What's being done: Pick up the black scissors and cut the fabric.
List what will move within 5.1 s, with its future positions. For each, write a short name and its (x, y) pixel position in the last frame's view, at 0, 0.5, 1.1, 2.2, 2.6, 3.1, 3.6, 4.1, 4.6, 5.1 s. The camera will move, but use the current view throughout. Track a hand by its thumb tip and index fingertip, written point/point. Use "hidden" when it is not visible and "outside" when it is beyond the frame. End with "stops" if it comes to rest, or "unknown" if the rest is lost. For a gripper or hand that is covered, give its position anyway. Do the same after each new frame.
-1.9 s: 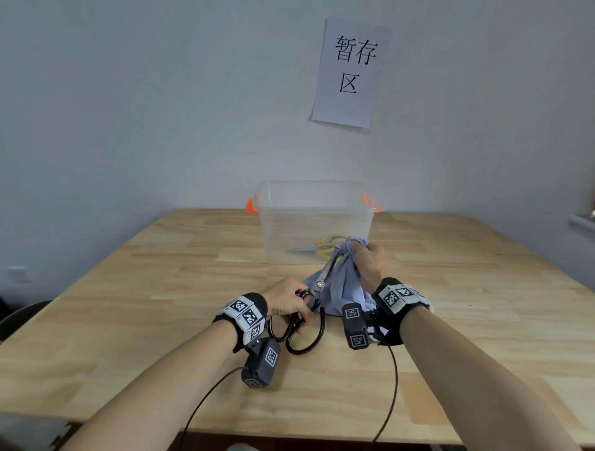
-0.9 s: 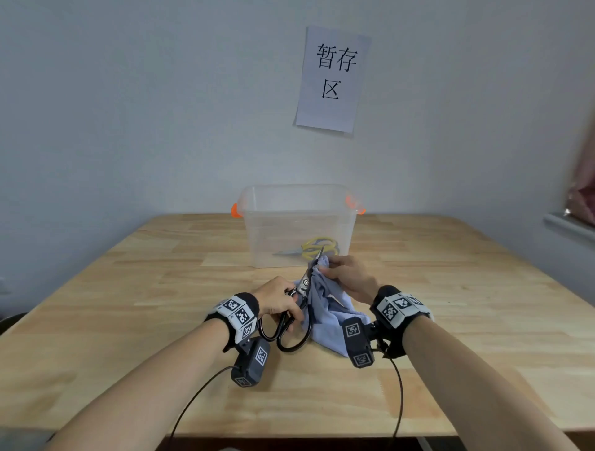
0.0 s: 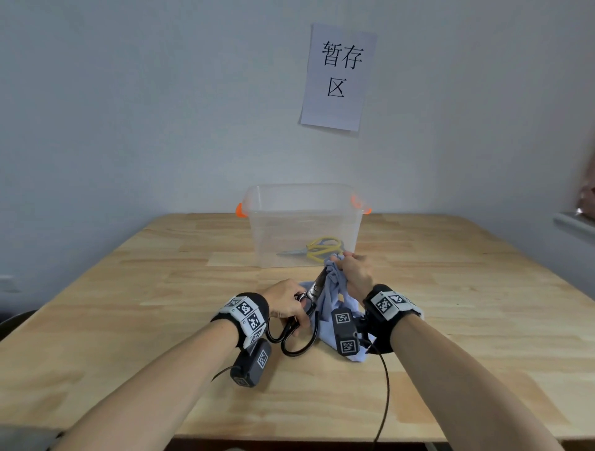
black-handled scissors: (311, 298) (299, 276) (309, 289) (312, 300) (308, 300) (299, 283) (309, 250) (321, 257) (303, 256) (296, 254)
light blue fabric: (333, 303) (336, 304) (331, 311) (335, 306) (334, 300) (337, 315) (340, 338) stops
left hand: (303, 328)/(297, 308) (295, 307)/(288, 288) (306, 321)/(298, 304) (307, 327)/(304, 313) (299, 328)/(296, 312) (313, 294)/(301, 299) (322, 247)/(308, 265) (333, 238)/(329, 266) (306, 260)/(311, 268) (298, 259)/(302, 260)
right hand: (335, 264)/(335, 262) (340, 263)/(338, 263) (324, 265)/(315, 266) (330, 262)/(326, 265) (337, 255)/(331, 257) (325, 267)/(326, 281) (335, 261)/(314, 286) (339, 256)/(325, 286) (318, 279)/(327, 297) (358, 294)/(365, 302)

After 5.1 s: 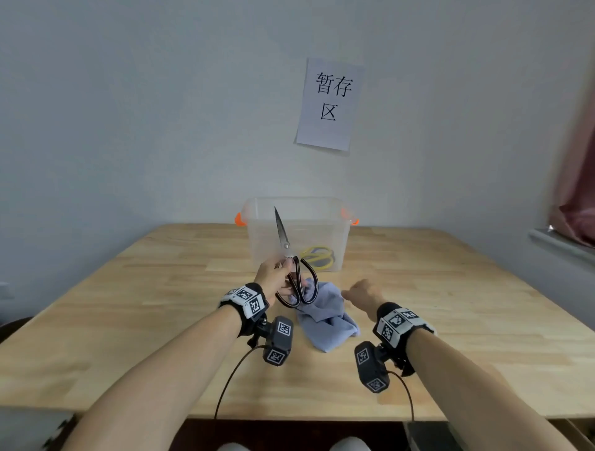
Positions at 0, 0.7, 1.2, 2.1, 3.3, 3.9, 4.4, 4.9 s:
black-handled scissors: (289, 257) (303, 262) (314, 270) (314, 273) (314, 279) (313, 280) (307, 278) (313, 280)
left hand: (291, 260)/(294, 262) (302, 260)/(298, 263) (311, 269)/(312, 266) (304, 257)/(319, 271) (301, 255)/(312, 278) (306, 256)/(307, 283) (296, 258)/(302, 284) (304, 258)/(316, 276)
right hand: (345, 295)/(351, 302) (334, 258)/(334, 265) (328, 263)/(322, 263) (313, 266)/(318, 286) (310, 273)/(308, 282) (324, 277)/(321, 287) (321, 272)/(312, 279) (303, 268)/(308, 290)

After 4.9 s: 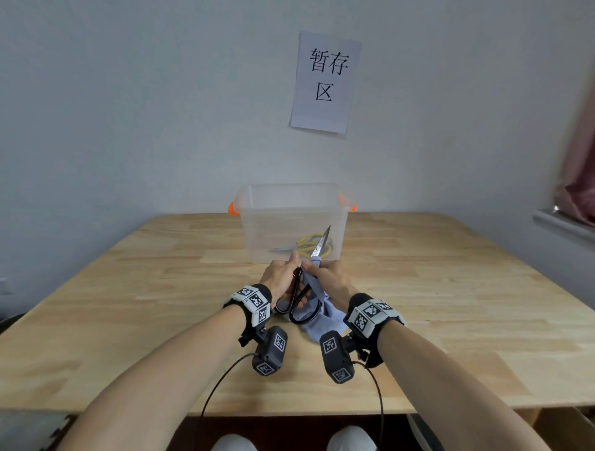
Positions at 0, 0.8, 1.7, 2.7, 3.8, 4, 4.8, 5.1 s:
light blue fabric: (322, 311) (322, 311) (323, 308) (322, 308) (317, 295) (319, 295) (320, 295) (318, 304)
left hand: (299, 248)/(312, 267) (291, 250)/(295, 280) (290, 255)/(295, 281) (304, 255)/(306, 278) (311, 278)/(302, 287) (310, 291)/(302, 289) (307, 293)/(302, 290) (302, 292)/(295, 286)
right hand: (298, 259)/(304, 281) (304, 259)/(304, 275) (320, 259)/(314, 265) (305, 260)/(309, 271) (317, 256)/(309, 267) (314, 256)/(312, 268) (312, 253)/(311, 266) (310, 259)/(304, 269)

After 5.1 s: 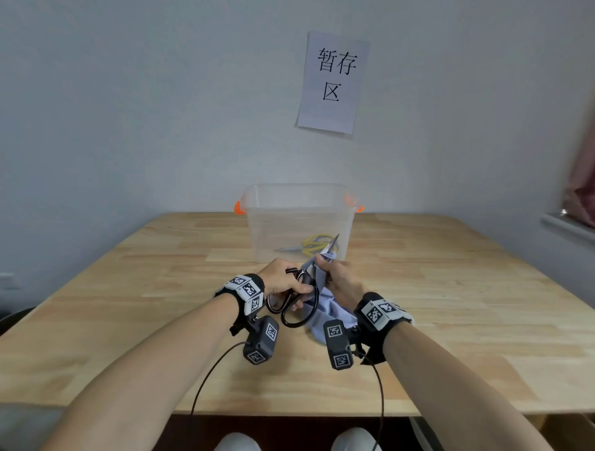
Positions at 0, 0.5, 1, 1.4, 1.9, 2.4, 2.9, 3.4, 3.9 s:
black-handled scissors: (308, 275) (311, 280) (311, 286) (311, 288) (310, 290) (309, 294) (307, 298) (303, 296) (298, 283)
left hand: (309, 293)/(302, 286) (322, 296)/(305, 291) (318, 302)/(303, 295) (319, 306)/(305, 298) (317, 307)/(304, 297) (314, 313)/(300, 300) (311, 318)/(296, 305) (309, 317)/(293, 303) (303, 304)/(291, 294)
right hand: (317, 259)/(311, 269) (314, 260)/(312, 271) (320, 259)/(316, 267) (319, 257)/(320, 267) (325, 256)/(325, 261) (327, 258)/(327, 262) (328, 260)/(328, 267) (328, 258)/(326, 268) (322, 270)/(324, 278)

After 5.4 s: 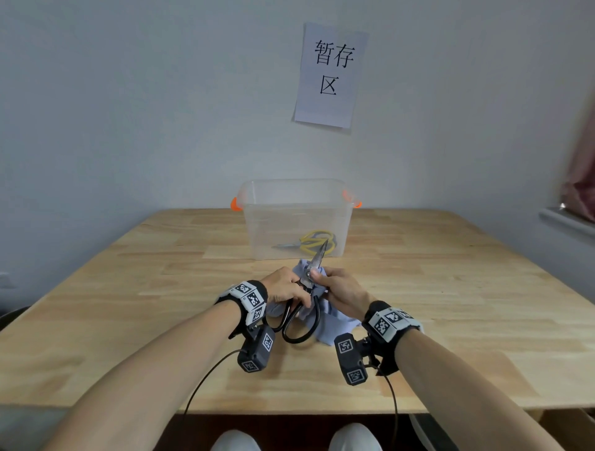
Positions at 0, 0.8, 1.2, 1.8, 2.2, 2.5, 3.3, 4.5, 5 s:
light blue fabric: (328, 312) (328, 306) (328, 311) (331, 304) (326, 297) (325, 297) (324, 295) (328, 306) (327, 305)
right hand: (309, 271)/(303, 278) (321, 258)/(314, 267) (311, 265)/(305, 276) (321, 255)/(332, 269) (326, 249)/(325, 262) (321, 251)/(317, 265) (327, 250)/(324, 264) (319, 269)/(308, 270) (322, 265)/(311, 270)

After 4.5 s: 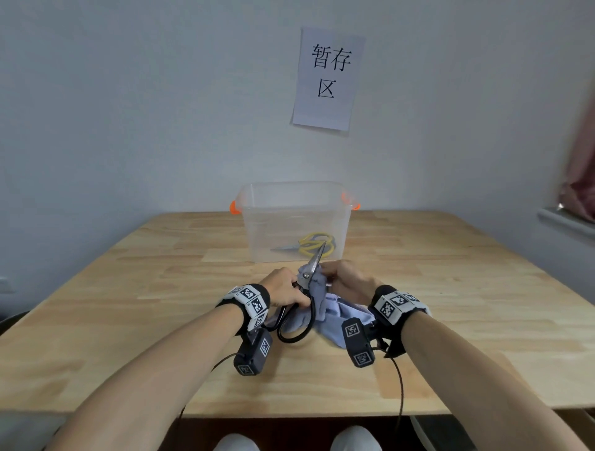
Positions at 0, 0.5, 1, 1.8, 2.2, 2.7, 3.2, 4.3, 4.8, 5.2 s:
black-handled scissors: (303, 285) (304, 290) (304, 293) (304, 295) (304, 293) (301, 294) (295, 296) (295, 295) (296, 296) (297, 299)
light blue fabric: (327, 309) (327, 308) (325, 304) (322, 300) (322, 294) (325, 293) (321, 292) (322, 295) stops
left hand: (306, 304)/(292, 295) (307, 310)/(295, 300) (307, 309)/(295, 301) (307, 314)/(298, 302) (308, 313)/(299, 302) (309, 313)/(292, 303) (302, 316)/(287, 306) (295, 316)/(284, 307) stops
right hand: (318, 271)/(308, 273) (321, 267)/(310, 272) (312, 269)/(310, 272) (320, 263)/(316, 270) (319, 255)/(319, 263) (328, 255)/(325, 260) (324, 254)/(321, 258) (329, 252)/(321, 257) (328, 253)/(320, 259) (325, 259)/(319, 264)

